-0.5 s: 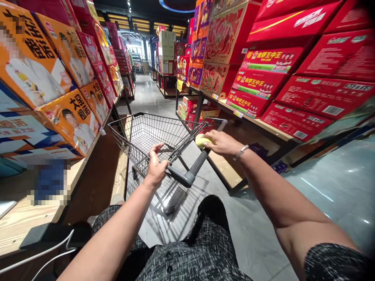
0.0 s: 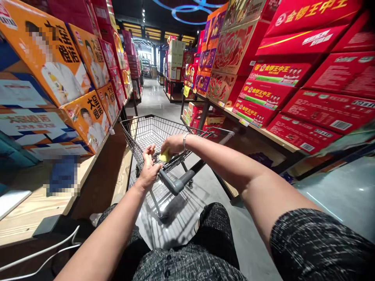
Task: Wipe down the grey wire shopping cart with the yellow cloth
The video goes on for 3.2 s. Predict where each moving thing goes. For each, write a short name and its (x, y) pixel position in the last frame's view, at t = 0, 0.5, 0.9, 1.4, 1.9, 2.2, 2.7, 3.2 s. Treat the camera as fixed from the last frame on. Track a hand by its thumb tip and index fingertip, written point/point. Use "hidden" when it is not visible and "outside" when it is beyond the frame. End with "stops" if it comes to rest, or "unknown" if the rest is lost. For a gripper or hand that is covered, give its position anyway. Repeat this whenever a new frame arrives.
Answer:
grey wire shopping cart: (163, 146) (154, 150) (151, 150) (153, 150) (159, 150) (155, 152) (149, 152) (152, 150)
yellow cloth: (165, 156) (207, 130) (176, 150) (153, 167) (222, 138) (173, 170) (181, 161) (214, 145)
left hand: (162, 164)/(152, 145) (143, 164)/(135, 144) (142, 162)/(134, 142) (137, 162)/(130, 142) (131, 158)/(125, 147) (127, 166)/(137, 150) (140, 165)/(138, 161) (158, 167)/(156, 157)
right hand: (173, 150)/(165, 151) (209, 134)/(209, 129) (176, 152)/(181, 151) (162, 177)/(147, 174) (223, 146)/(221, 137) (169, 184)/(170, 168) (187, 171)/(178, 157) (218, 153)/(213, 142)

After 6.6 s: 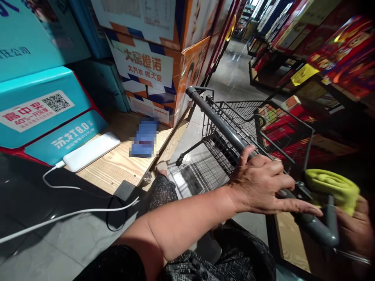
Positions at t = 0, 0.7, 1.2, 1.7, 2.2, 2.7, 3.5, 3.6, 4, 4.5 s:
grey wire shopping cart: (243, 144) (283, 149) (299, 155) (310, 158) (313, 173) (309, 188) (294, 202) (298, 202) (293, 202) (298, 183)
yellow cloth: (332, 190) (302, 181) (288, 170) (293, 168) (280, 164) (270, 160) (263, 160) (267, 161) (284, 121) (235, 172)
left hand: (322, 213)/(288, 189) (270, 167)/(262, 169) (287, 188)/(279, 170) (274, 171)/(260, 160) (251, 143)/(254, 144) (251, 136)/(242, 127) (251, 131)/(235, 106) (252, 133)/(236, 105) (244, 137)/(237, 104) (246, 134)/(241, 102)
right hand: (324, 198)/(335, 184) (301, 189)/(295, 171) (292, 182)/(286, 161) (295, 182)/(291, 163) (283, 177)/(281, 160) (271, 172)/(272, 156) (259, 162)/(260, 155) (264, 165)/(263, 158) (278, 134)/(281, 116) (241, 172)/(234, 170)

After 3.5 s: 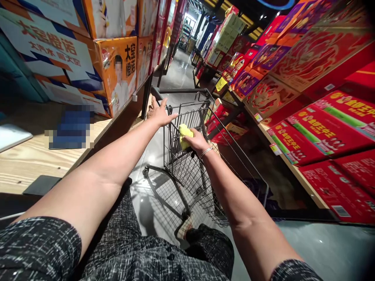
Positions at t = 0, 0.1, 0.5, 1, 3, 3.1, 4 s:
grey wire shopping cart: (205, 160) (207, 160) (205, 161) (206, 148) (207, 152) (207, 162) (207, 153)
yellow cloth: (185, 136) (186, 136) (197, 110) (181, 155) (208, 135) (204, 144) (175, 166)
left hand: (177, 117)/(165, 99) (178, 119)/(166, 98) (176, 123)/(167, 98) (177, 121)/(168, 95) (184, 114)/(177, 89) (190, 127)/(192, 107) (186, 134)/(191, 131)
right hand: (182, 138)/(184, 133) (183, 138)/(184, 134) (196, 119)/(196, 107) (185, 154)/(180, 154) (210, 136)/(207, 134) (205, 147)/(202, 144) (186, 170)/(182, 163)

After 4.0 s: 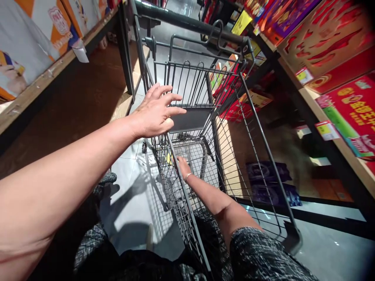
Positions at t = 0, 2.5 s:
grey wire shopping cart: (211, 152) (197, 160)
yellow cloth: (169, 158) (208, 167)
left hand: (173, 119)/(184, 113) (191, 173)/(189, 169)
right hand: (184, 163)/(178, 154) (207, 170)/(206, 168)

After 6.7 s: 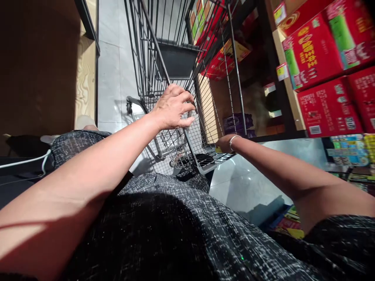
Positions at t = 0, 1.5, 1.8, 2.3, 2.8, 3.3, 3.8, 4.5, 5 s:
grey wire shopping cart: (190, 90) (207, 96) (213, 95) (211, 86) (209, 83) (180, 79) (163, 82) (173, 92) (186, 87)
yellow cloth: hidden (234, 123) (243, 82) (200, 53) (208, 67) (192, 72) (158, 85) (79, 116) (9, 79)
left hand: (193, 120)/(195, 111) (200, 100)/(197, 77) (209, 102)/(209, 81) outside (127, 23)/(117, 4) (59, 31)/(50, 32) unknown

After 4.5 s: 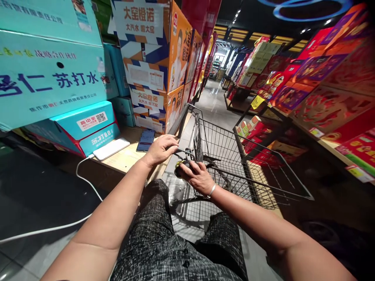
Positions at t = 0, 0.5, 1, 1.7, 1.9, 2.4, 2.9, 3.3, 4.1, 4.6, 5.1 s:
grey wire shopping cart: (229, 165) (234, 166) (237, 164) (235, 163) (238, 164) (236, 163) (235, 163) (232, 159) (229, 155) (228, 153) (226, 153)
yellow cloth: (182, 168) (181, 154) (196, 171) (234, 176) (229, 174) (222, 168) (194, 174) (192, 183) (197, 180) (202, 174) (207, 188)
left hand: (179, 145)/(179, 147) (171, 153)/(180, 143) (169, 159)/(178, 140) (186, 161)/(194, 146) (193, 165)/(201, 152) (194, 164)/(195, 157) (200, 160)/(202, 150) (203, 164)/(199, 155) (201, 164)/(201, 155) (198, 159)/(198, 156) (196, 158)/(197, 154)
right hand: (186, 176)/(178, 172) (184, 162)/(175, 158) (199, 180)/(193, 177) (239, 179)/(229, 175) (237, 182)/(228, 169) (232, 176)/(222, 165) (198, 170)/(191, 162) (197, 189)/(190, 187) (202, 187)/(194, 183) (206, 180)/(200, 176) (209, 192)/(204, 190)

